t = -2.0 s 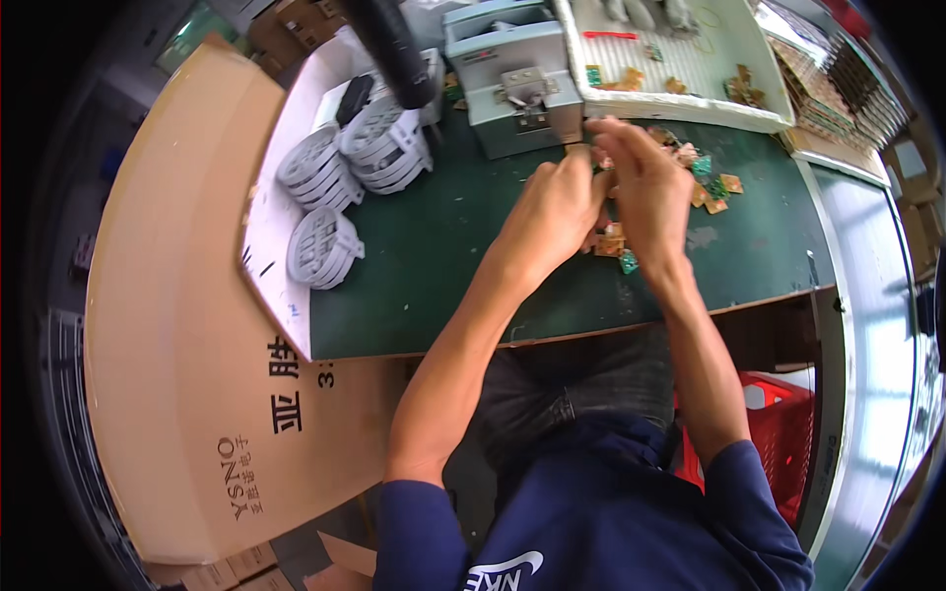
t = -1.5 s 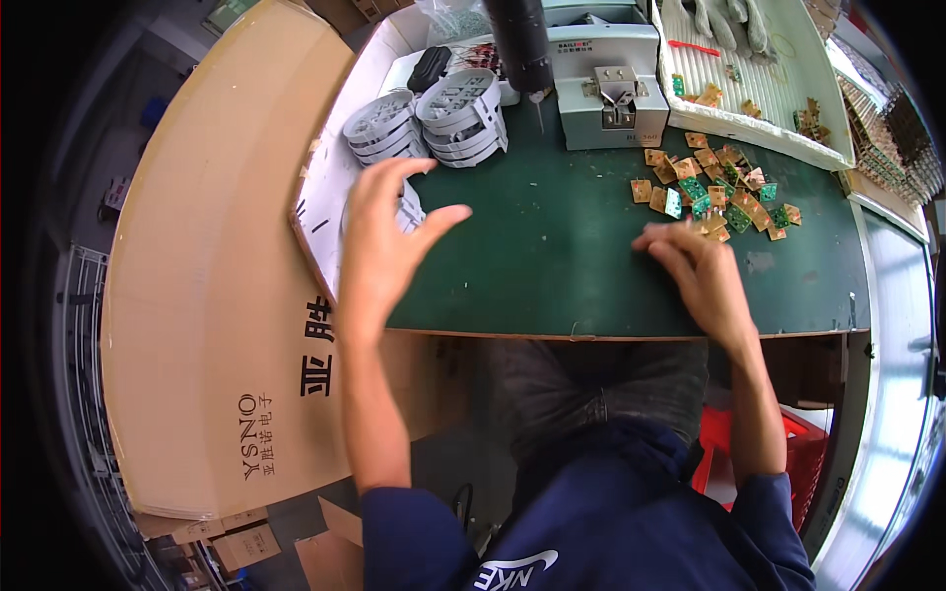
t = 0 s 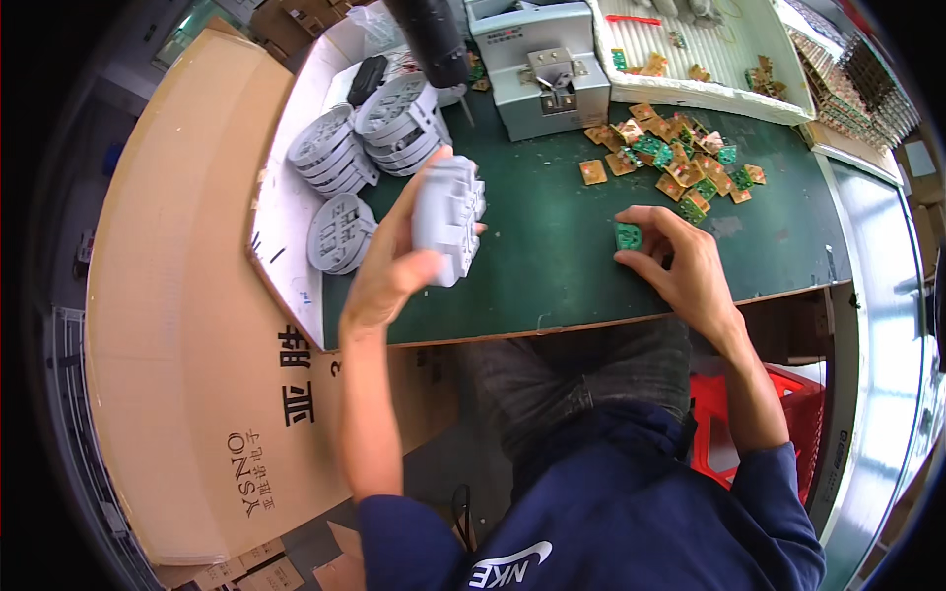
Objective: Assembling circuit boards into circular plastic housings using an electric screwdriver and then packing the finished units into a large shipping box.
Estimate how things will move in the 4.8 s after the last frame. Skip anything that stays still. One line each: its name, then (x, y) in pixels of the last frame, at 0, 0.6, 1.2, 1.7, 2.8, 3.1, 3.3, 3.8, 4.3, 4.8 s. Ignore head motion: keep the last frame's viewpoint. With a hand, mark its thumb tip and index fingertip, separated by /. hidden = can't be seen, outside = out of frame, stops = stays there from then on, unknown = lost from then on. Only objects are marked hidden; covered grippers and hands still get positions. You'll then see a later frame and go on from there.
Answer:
round gray plastic housing: (448, 220) (446, 235) (544, 240) (532, 240) (535, 246) (537, 248) (537, 252) (541, 243) stops
small green and tan circuit board: (628, 236) (632, 227) (625, 215) (601, 228) (540, 208) (524, 210) (524, 212) (522, 209) (529, 213) (529, 213)
left hand: (443, 264)/(463, 158) (372, 254)/(467, 162) (569, 271)/(543, 189) (587, 247)/(577, 221) (573, 295)/(492, 203) (575, 285)/(502, 196) (570, 287)/(503, 202) (567, 285)/(511, 209) (572, 287)/(517, 215) (580, 287)/(513, 214)
right hand: (626, 258)/(624, 220) (630, 249)/(629, 209) (623, 242)/(619, 181) (606, 251)/(593, 202) (561, 219)/(543, 183) (549, 214)/(523, 192) (556, 216)/(524, 194) (558, 144)/(539, 120) (586, 225)/(546, 211) outside

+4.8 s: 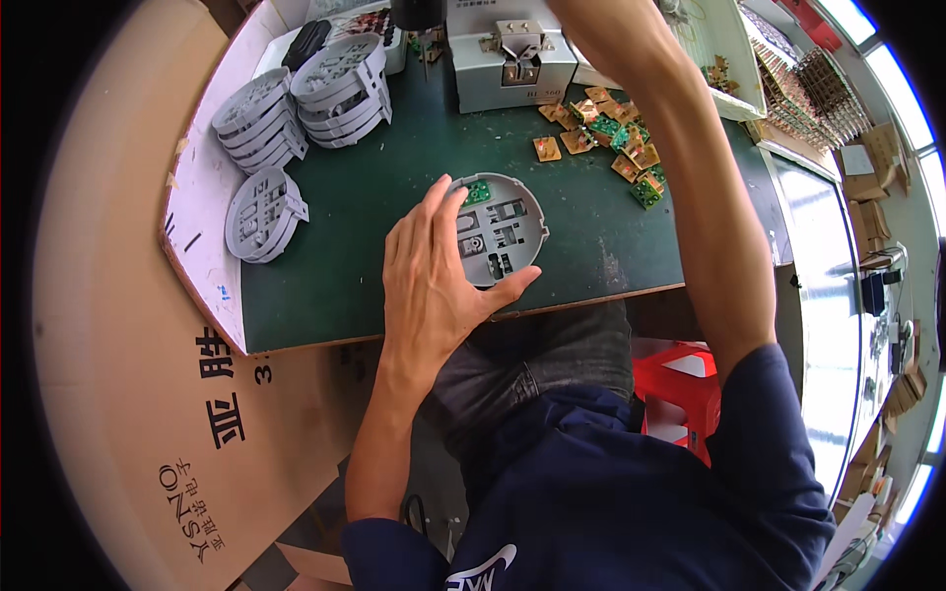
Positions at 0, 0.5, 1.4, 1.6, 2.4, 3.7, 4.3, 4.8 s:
round gray plastic housing: (492, 229) (488, 232) (490, 229) (491, 230) (485, 229) (829, 427) stops
round gray plastic housing: (265, 214) (265, 214) (265, 214) (265, 214) (265, 214) (251, 215) (393, 231) (401, 235)
black electric screwdriver: (418, 13) outside (493, 65) (484, 71) (450, 52) outside stops
small green and tan circuit board: hidden hidden hidden hidden (645, 187) (645, 187) (657, 202) (594, 200)
left hand: (529, 271)/(457, 193) (527, 275)/(455, 197) (530, 271)/(458, 191) (531, 272)/(457, 192) (523, 268)/(453, 189) (262, 249)/(230, 169) (293, 227)/(410, 178) (305, 234)/(406, 182)
right hand: outside outside (414, 16)/outside (406, 28)/(405, 1) (378, 38)/(408, 33) (667, 219)/(666, 184) (650, 209)/(649, 182) (588, 203)/(577, 183)

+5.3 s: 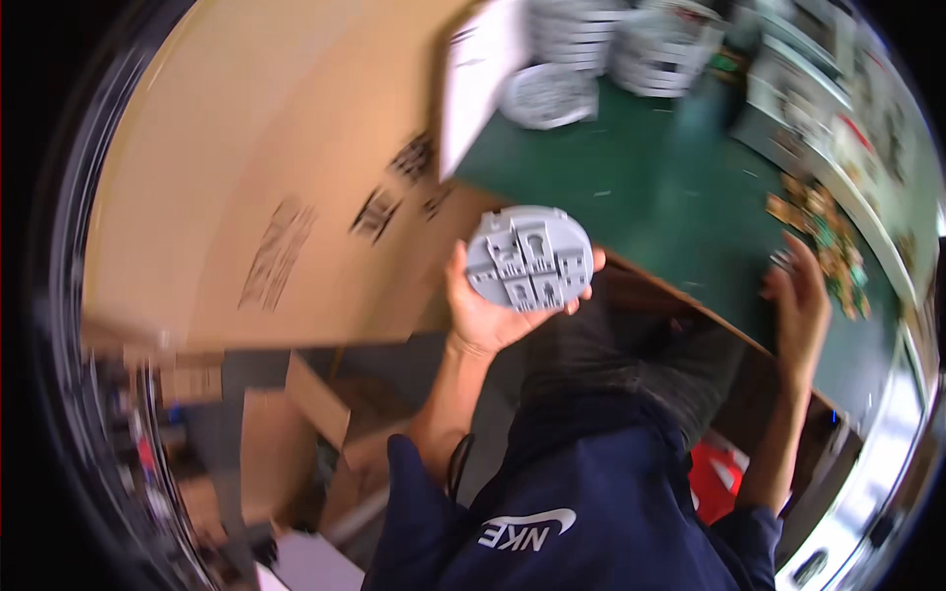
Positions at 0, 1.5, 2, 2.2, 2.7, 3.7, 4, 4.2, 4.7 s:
round gray plastic housing: (548, 96) (585, 112) (647, 156) (661, 163) (726, 218) (734, 212) (734, 212) (734, 212) (725, 216)
small green and tan circuit board: (780, 262) (767, 277) (771, 257) (776, 267) (781, 258) (779, 263) (776, 264) (772, 265) (754, 189)
left hand: (444, 242)/(548, 216) (558, 83)/(605, 77) (581, 99)/(681, 117) (608, 110)/(697, 132) (741, 256)/(747, 181) (758, 254)/(763, 242) (757, 262)/(770, 248) (756, 262)/(767, 249) (724, 270)/(711, 161)
right hand: (776, 270)/(782, 235) (752, 281)/(762, 252) (752, 282)/(765, 249) (761, 284)/(786, 249) (769, 272)/(787, 251) (784, 283)/(769, 245) (773, 283)/(768, 244) (767, 280)/(765, 243) (756, 211)/(759, 181)

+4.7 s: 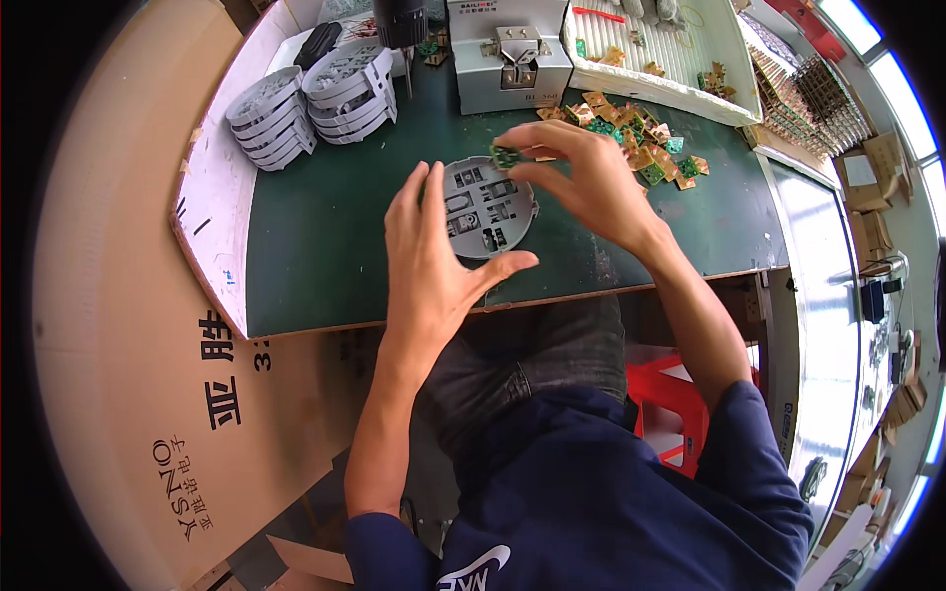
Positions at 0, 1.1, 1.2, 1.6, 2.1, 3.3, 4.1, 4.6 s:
round gray plastic housing: (485, 207) (486, 202) (484, 203) (487, 203) (488, 197) (478, 199) (473, 197) (570, 184)
black electric screwdriver: (401, 21) (401, 21) (401, 21) outside outside (491, 58) (467, 46) outside
small green and tan circuit board: (506, 155) (476, 170) (472, 171) (475, 175) (477, 170) (476, 172) (475, 173) (566, 138)
left hand: (521, 251)/(442, 165) (516, 238)/(455, 173) (516, 238)/(453, 172) (517, 242)/(455, 174) (514, 241)/(454, 174) (519, 240)/(457, 173) (517, 241)/(453, 169) (548, 259)/(477, 103)
right hand: (520, 174)/(508, 143) outside outside outside outside (425, 23)/outside (403, 20)/(426, 24) (590, 155)/(576, 111)

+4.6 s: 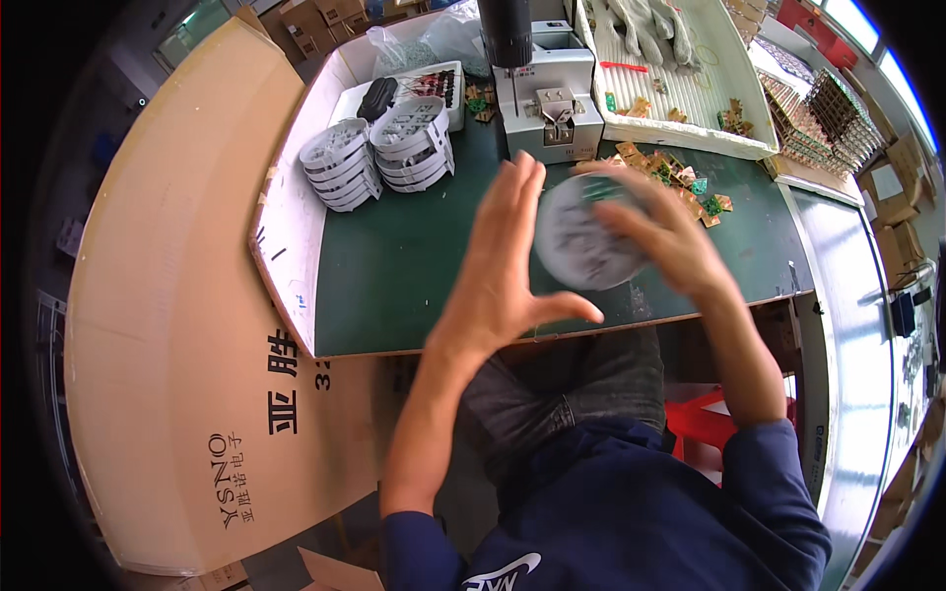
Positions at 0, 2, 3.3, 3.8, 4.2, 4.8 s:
round gray plastic housing: (591, 232) (822, 412) stops
round gray plastic housing: (409, 127) (527, 257) (549, 249) (549, 249) (556, 255) (554, 256)
small green and tan circuit board: hidden (643, 225) (603, 254) (595, 262) (551, 221) (547, 223)
left hand: (585, 295)/(521, 163) (545, 280)/(520, 221) (580, 273)/(574, 237) (575, 278)/(572, 252) (589, 294)/(520, 218) (586, 286)/(536, 228)
right hand: (618, 203)/(604, 164) (652, 223)/(632, 190) (604, 270)/(582, 241) (595, 277)/(576, 247) (565, 228)/(555, 198) (562, 230)/(546, 203)

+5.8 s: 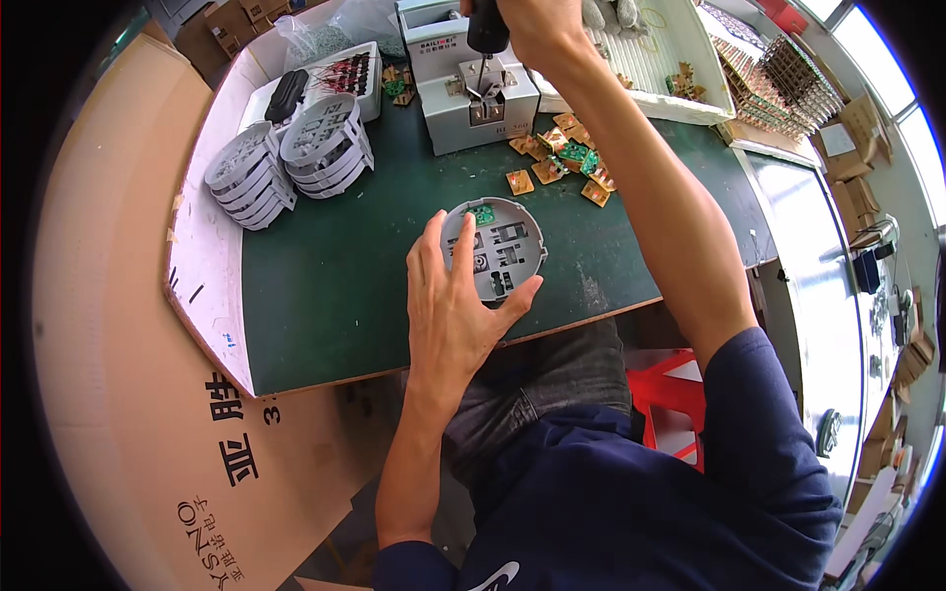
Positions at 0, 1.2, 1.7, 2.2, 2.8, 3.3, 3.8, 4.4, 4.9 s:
round gray plastic housing: (492, 251) (495, 251) (493, 248) (475, 263) (811, 210) (836, 344) stops
round gray plastic housing: (321, 133) (321, 133) (321, 133) (321, 133) (321, 133) (318, 123) (331, 288) (404, 273) (416, 270)
black electric screwdriver: (489, 21) (488, 100) (472, 97) (472, 51) (343, 14) (343, 14) (343, 14) (343, 14) hidden
small green and tan circuit board: (482, 216) (484, 214) (483, 210) (458, 213) hidden hidden hidden hidden hidden
small green and tan circuit board: (520, 182) (520, 182) (520, 182) (520, 182) (520, 182) (520, 182) (541, 195) (561, 209) (591, 217)
left hand: (535, 281)/(465, 223) (532, 278)/(470, 217) (533, 275)/(466, 219) (521, 275)/(428, 198) (325, 175)/(316, 79) (331, 148)/(316, 74) (241, 288)/(348, 212) (320, 243)/(424, 206) (338, 246)/(424, 209)
right hand: outside (419, 72)/(442, 66) (403, 83)/(431, 75) (405, 60)/(431, 67) (809, 225)/(815, 190) (699, 203)/(695, 165) (527, 194)/(533, 178) (560, 218)/(549, 190) (595, 228)/(588, 194)

